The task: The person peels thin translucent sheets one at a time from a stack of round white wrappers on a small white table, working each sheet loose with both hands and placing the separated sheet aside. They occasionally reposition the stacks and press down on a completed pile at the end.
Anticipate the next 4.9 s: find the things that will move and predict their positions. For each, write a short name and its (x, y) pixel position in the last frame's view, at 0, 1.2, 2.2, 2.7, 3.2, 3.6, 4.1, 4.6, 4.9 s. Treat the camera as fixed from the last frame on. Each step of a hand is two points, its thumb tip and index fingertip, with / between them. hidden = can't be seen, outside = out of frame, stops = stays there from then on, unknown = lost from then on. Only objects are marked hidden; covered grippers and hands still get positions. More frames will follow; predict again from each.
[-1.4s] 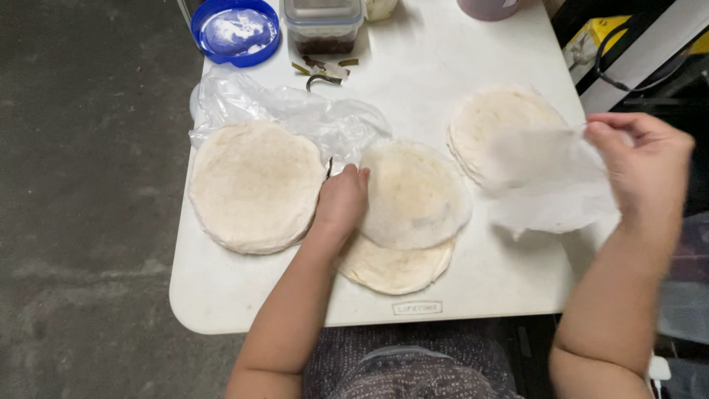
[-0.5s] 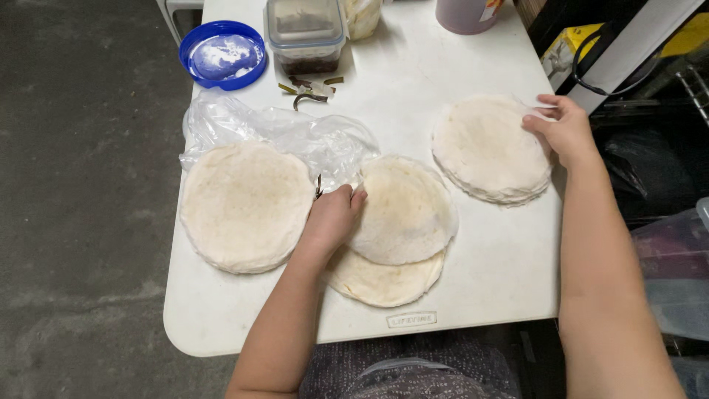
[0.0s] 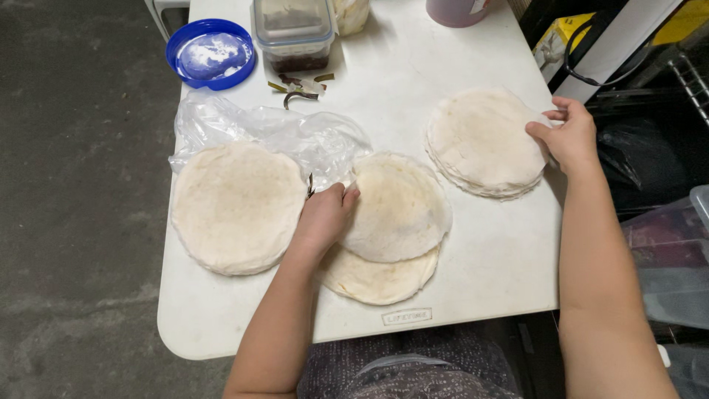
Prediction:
thin layered round wrapper: (395, 207) (400, 206) (401, 204) (386, 210) (384, 202) (378, 195) (381, 203) stops
left hand: (355, 191)/(343, 203) (368, 199)/(351, 197) (372, 191)/(369, 188) (335, 183)/(369, 175) (343, 178)/(327, 152) (387, 196)/(386, 188) (384, 199)/(379, 200) stops
right hand: (520, 121)/(549, 89) (455, 146)/(484, 111) (445, 140)/(451, 138) (471, 155)/(410, 162) (422, 167)/(424, 171) (404, 198)/(398, 195) (395, 212)/(391, 211) (394, 216)/(393, 215) (394, 206)/(395, 206)

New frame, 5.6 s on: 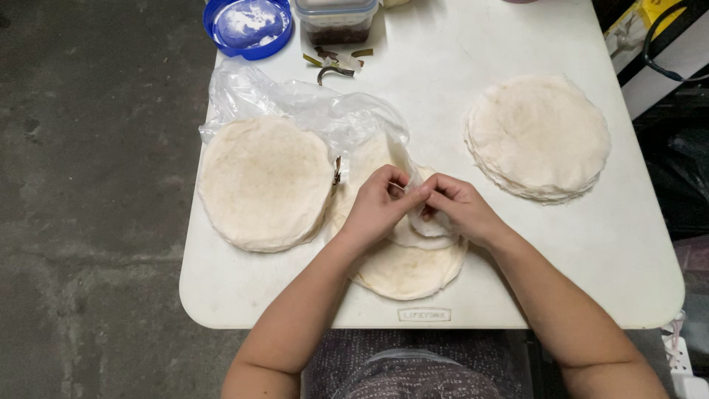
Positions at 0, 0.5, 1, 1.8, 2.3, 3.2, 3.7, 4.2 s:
thin layered round wrapper: (409, 193) (414, 192) (603, 169) (446, 203) (442, 205) (426, 207) stops
left hand: (418, 189)/(406, 187) (415, 184)/(415, 186) (409, 165)/(435, 169) (398, 193)/(389, 198) (399, 200)/(395, 184) (396, 186)/(388, 186) (389, 184)/(380, 178) (382, 181)/(378, 179)
right hand: (425, 191)/(422, 201) (425, 188)/(431, 192) (633, 147)/(636, 141) (423, 192)/(430, 201) (420, 188)/(427, 195) (418, 188)/(425, 177) (422, 185)/(431, 191) (421, 186)/(429, 175)

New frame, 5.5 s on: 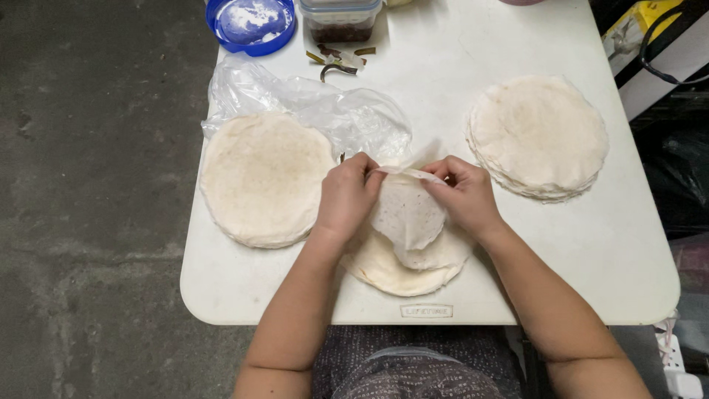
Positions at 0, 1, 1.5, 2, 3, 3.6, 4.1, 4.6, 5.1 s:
thin layered round wrapper: (412, 207) (408, 209) (411, 209) (625, 157) (422, 214) (417, 218) (418, 213) (414, 203) (418, 204)
left hand: (383, 171)/(376, 173) (396, 169)/(391, 171) (397, 170)/(389, 169) (406, 171)/(429, 169) (399, 184)/(390, 191) (402, 189)/(384, 189) (403, 188)/(393, 185) (399, 174)/(387, 180) (394, 178)/(385, 182)
right hand: (423, 181)/(428, 182) (417, 180)/(425, 177) (434, 172)/(444, 177) (633, 106)/(643, 110) (420, 184)/(424, 179) (417, 188)/(423, 185) (417, 187)/(423, 187) (422, 184)/(433, 171) (434, 170)/(439, 179)

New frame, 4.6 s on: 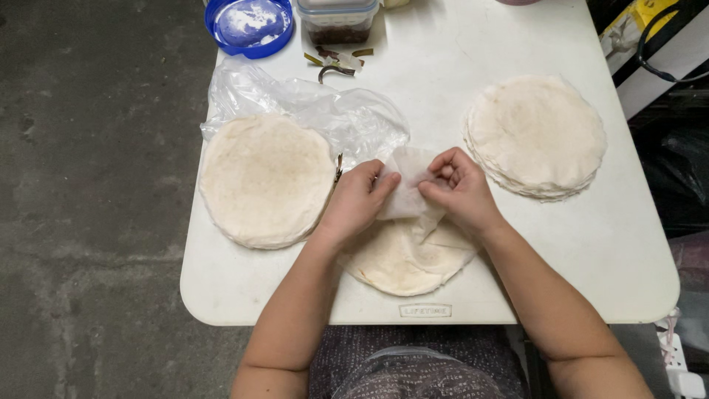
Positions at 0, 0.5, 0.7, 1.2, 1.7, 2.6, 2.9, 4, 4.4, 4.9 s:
left hand: (398, 174)/(386, 180) (393, 178)/(384, 183) (398, 178)/(390, 180) (398, 174)/(392, 179) (403, 172)/(394, 173) (406, 170)/(397, 175) (394, 164)/(388, 170) (405, 189)/(396, 182) (397, 180)/(391, 178) (424, 191)/(406, 169)
right hand: (421, 185)/(432, 171) (433, 170)/(438, 179) (422, 181)/(438, 190) (430, 170)/(433, 177) (419, 184)/(428, 174) (426, 179)/(434, 164) (431, 169)/(436, 180) (427, 170)/(430, 173) (438, 166)/(437, 170) (426, 173)/(424, 185)

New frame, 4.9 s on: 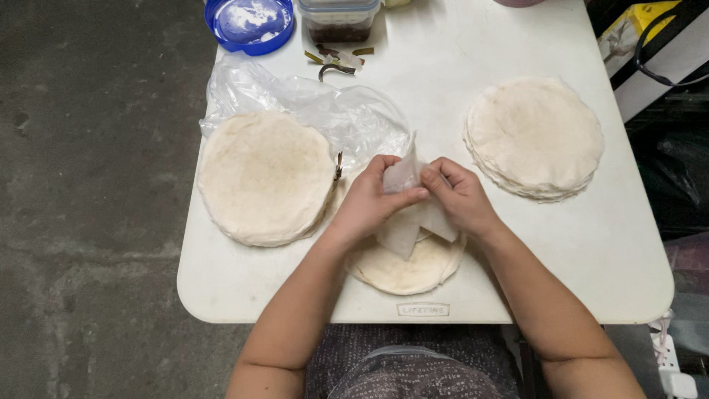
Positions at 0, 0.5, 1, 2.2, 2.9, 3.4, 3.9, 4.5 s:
thin layered round wrapper: (412, 205) (412, 201) (415, 204) (412, 200) (416, 194) (416, 204) (424, 193) (435, 215)
left hand: (423, 190)/(405, 168) (390, 174)/(381, 167) (409, 176)/(391, 152) (402, 165)/(392, 156) (390, 157)/(388, 165) (409, 172)/(404, 175) (400, 162)/(399, 169) (427, 190)/(439, 179)
right hand: (425, 173)/(423, 185) (433, 176)/(446, 186) (425, 171)/(427, 174) (433, 176)/(436, 180) (443, 159)/(439, 173) (430, 177)/(435, 165) (458, 152)/(452, 165) (428, 189)/(435, 186)

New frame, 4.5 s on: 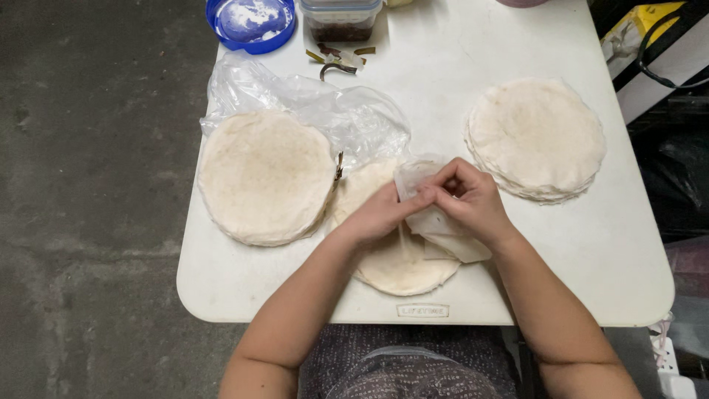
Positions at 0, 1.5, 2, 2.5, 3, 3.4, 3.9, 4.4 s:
thin layered round wrapper: (435, 216) (424, 221) (424, 215) (423, 222) (421, 214) (421, 206) (422, 218) (420, 205)
left hand: (428, 190)/(440, 180) (415, 182)/(401, 181) (410, 172)/(402, 175) (415, 180)/(409, 181) (407, 171)/(402, 179) (404, 166)/(401, 177) (418, 187)/(416, 162) (397, 177)/(394, 139)
right hand: (429, 190)/(436, 187) (414, 189)/(427, 194) (426, 182)/(437, 175) (416, 189)/(426, 193) (426, 184)/(436, 192) (427, 178)/(442, 167) (420, 191)/(426, 187) (428, 177)/(432, 176)

